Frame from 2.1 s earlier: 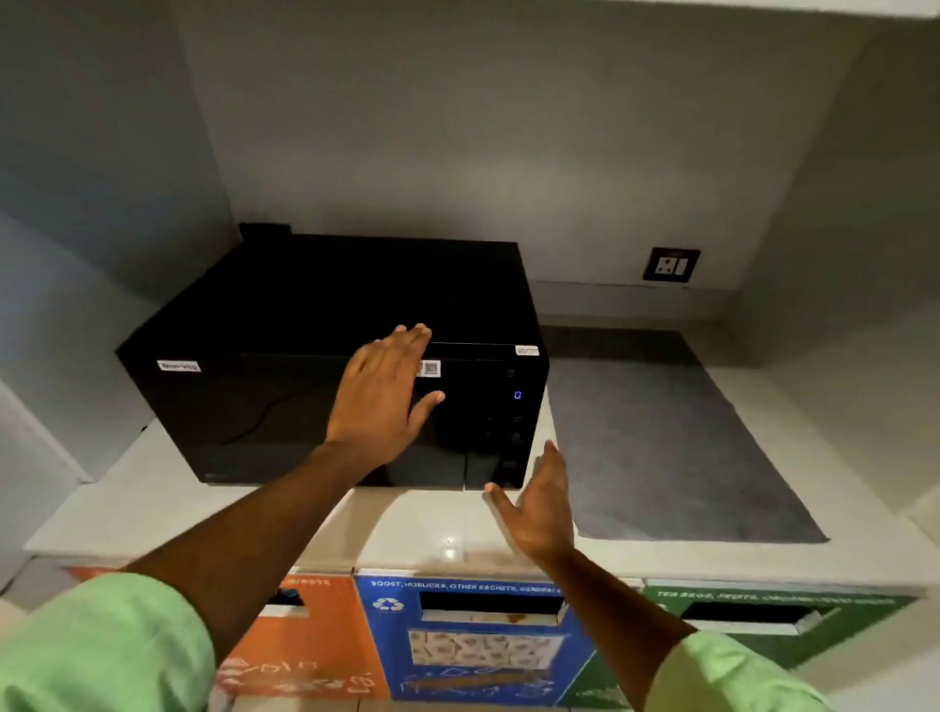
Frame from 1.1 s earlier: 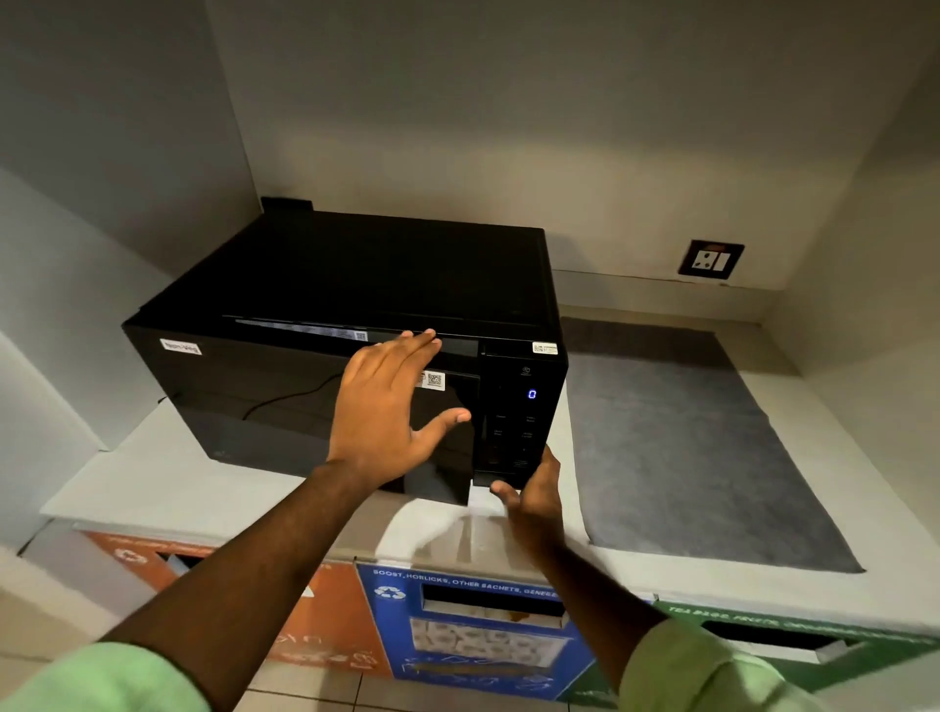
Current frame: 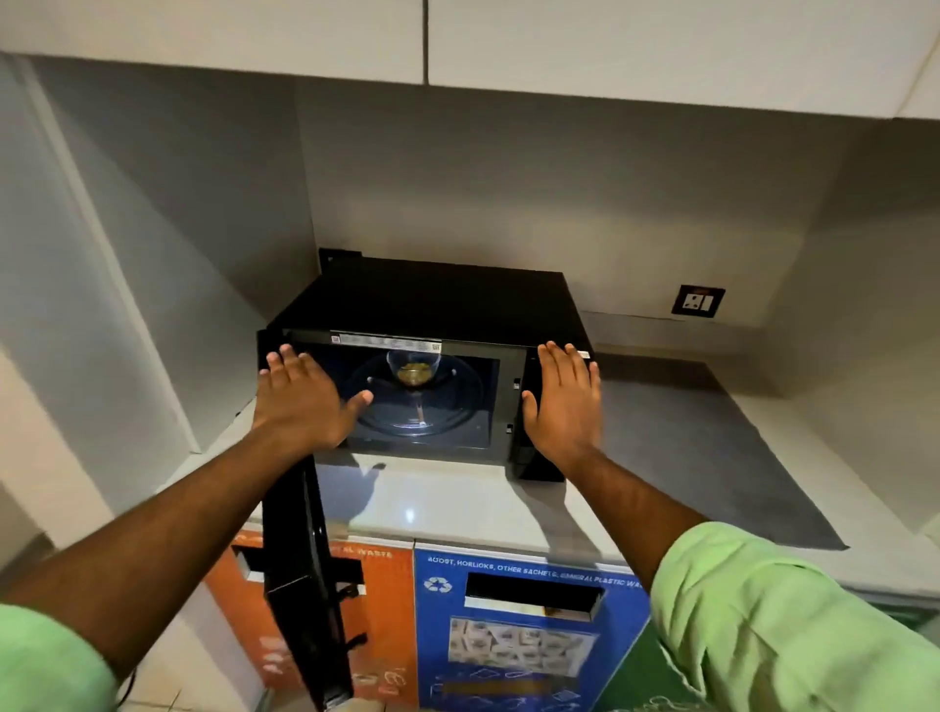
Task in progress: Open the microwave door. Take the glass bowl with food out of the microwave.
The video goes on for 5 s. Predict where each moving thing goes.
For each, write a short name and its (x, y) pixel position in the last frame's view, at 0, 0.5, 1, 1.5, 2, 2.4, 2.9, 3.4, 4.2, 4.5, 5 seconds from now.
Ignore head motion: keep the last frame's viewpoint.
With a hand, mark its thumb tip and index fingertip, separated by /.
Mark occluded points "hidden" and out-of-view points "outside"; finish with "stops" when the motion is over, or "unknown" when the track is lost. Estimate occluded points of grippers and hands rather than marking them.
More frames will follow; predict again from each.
black microwave door: (298, 521) (207, 544) (187, 539) (196, 484) stops
glass bowl with yellow food: (414, 367) (414, 367) (414, 367) (414, 367) (414, 367) (414, 367) (414, 367) (417, 370) (410, 394) (416, 418) (460, 462)
left hand: (365, 393)/(301, 356) (311, 431)/(278, 370) (281, 444)/(258, 370) (349, 453)/(315, 425) (386, 411)/(372, 407) (388, 380)/(379, 372) (389, 348)/(398, 357) (392, 360)/(402, 358) (378, 384)/(387, 376) (382, 407)/(390, 398) (431, 438)/(443, 429)
right hand: (527, 391)/(547, 348) (511, 408)/(546, 348) (505, 414)/(544, 353) (458, 434)/(466, 414) (439, 392)/(441, 391) (439, 367)/(446, 364) (452, 351)/(443, 351) (440, 360)/(432, 355) (437, 378)/(424, 373) (431, 401)/(426, 398) (495, 440)/(486, 433)

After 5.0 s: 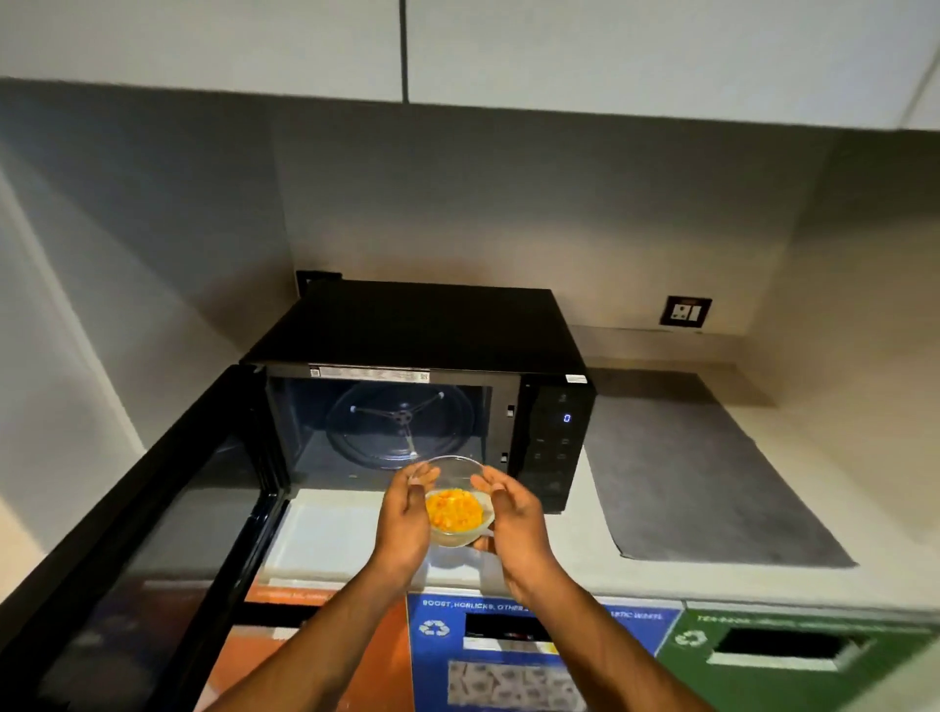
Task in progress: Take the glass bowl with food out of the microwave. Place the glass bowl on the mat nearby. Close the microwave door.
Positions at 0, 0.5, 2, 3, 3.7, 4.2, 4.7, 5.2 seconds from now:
black microwave door: (154, 551) (154, 551) (154, 551) (154, 551) (168, 583) (158, 586) (324, 539) (384, 470)
glass bowl with yellow food: (455, 504) (628, 511) (684, 452) stops
left hand: (423, 478)/(435, 466) (596, 479)/(601, 469) (671, 446)/(671, 451) (533, 471)/(541, 486) (163, 465)/(140, 442) (114, 490)/(108, 523) (294, 459)/(301, 506) (391, 389)/(343, 357)
right hand: (493, 478)/(481, 469) (672, 488)/(648, 479) (714, 458)/(701, 461) (620, 458)/(613, 451) (537, 392)/(536, 357) (538, 396)/(538, 359) (538, 400)/(538, 360) (539, 389)/(535, 357)

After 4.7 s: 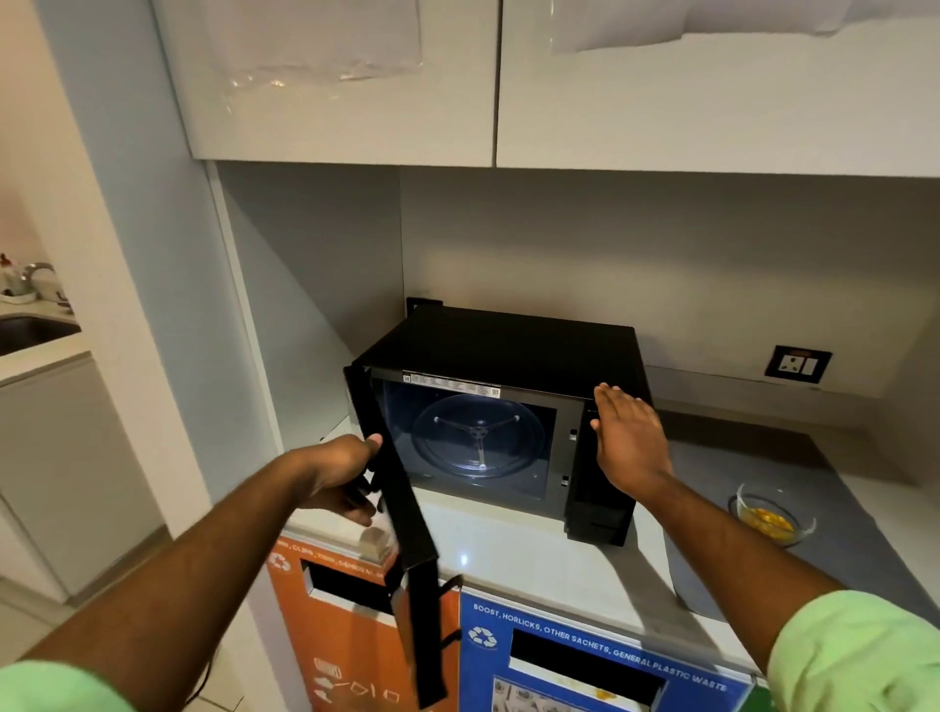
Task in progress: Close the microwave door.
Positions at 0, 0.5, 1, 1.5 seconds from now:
black microwave door: (397, 521) (459, 468) (459, 448) (462, 445)
left hand: (380, 438)/(381, 479) (464, 396)/(429, 365) (481, 382)/(472, 358) (485, 378)/(477, 357)
right hand: (599, 426)/(603, 388) (598, 414)/(600, 385) (584, 420)/(599, 385) (584, 413)/(597, 388)

